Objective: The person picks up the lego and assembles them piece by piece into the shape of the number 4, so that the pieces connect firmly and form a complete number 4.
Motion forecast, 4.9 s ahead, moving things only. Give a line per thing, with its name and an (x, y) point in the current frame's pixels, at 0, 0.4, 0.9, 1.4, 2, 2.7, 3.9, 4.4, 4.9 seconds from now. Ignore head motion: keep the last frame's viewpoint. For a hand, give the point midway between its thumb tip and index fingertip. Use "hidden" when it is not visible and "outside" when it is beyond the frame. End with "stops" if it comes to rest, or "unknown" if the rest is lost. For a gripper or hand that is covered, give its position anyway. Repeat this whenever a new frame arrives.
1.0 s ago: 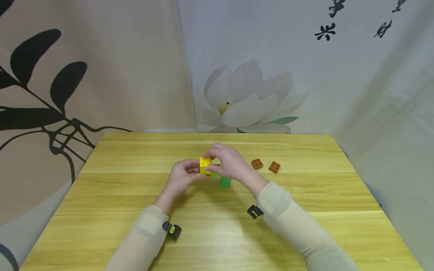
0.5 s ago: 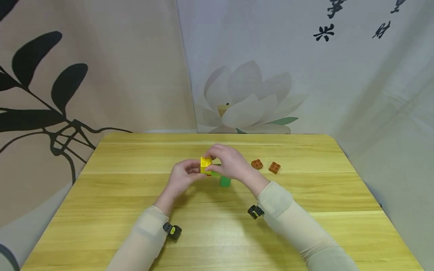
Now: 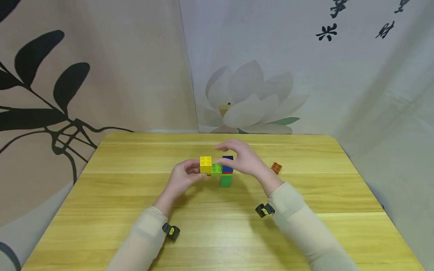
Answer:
brown square lego brick: (276, 168) (276, 168) (276, 168) (276, 168) (276, 168) (277, 169) (251, 158) (238, 157) (230, 158)
right hand: (212, 156) (241, 155) (271, 161) (274, 164) (273, 166) (273, 168) (247, 156) (235, 156) (226, 157)

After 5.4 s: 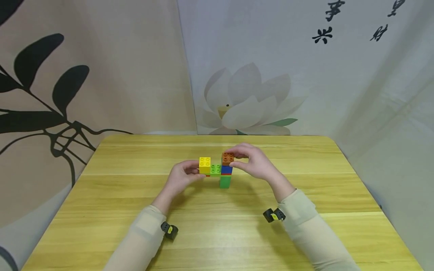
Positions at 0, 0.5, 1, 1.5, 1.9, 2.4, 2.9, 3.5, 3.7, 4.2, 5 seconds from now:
right hand: (224, 159) (224, 159) (223, 159) (223, 160) (224, 159) (224, 159) (227, 159) (244, 163) (247, 164) stops

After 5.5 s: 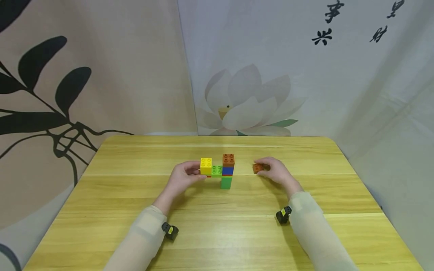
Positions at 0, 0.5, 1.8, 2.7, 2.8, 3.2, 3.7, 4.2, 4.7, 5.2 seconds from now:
brown square lego brick: (258, 168) (256, 167) (216, 152) (206, 160) stops
right hand: (252, 167) (250, 166) (211, 153) (201, 161) (201, 161) (201, 161) (202, 162) (202, 162) (203, 162) (210, 156)

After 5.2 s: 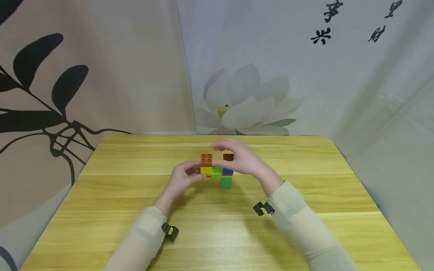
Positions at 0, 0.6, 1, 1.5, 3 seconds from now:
right hand: (208, 156) (227, 161) (227, 166) (228, 166) (229, 171)

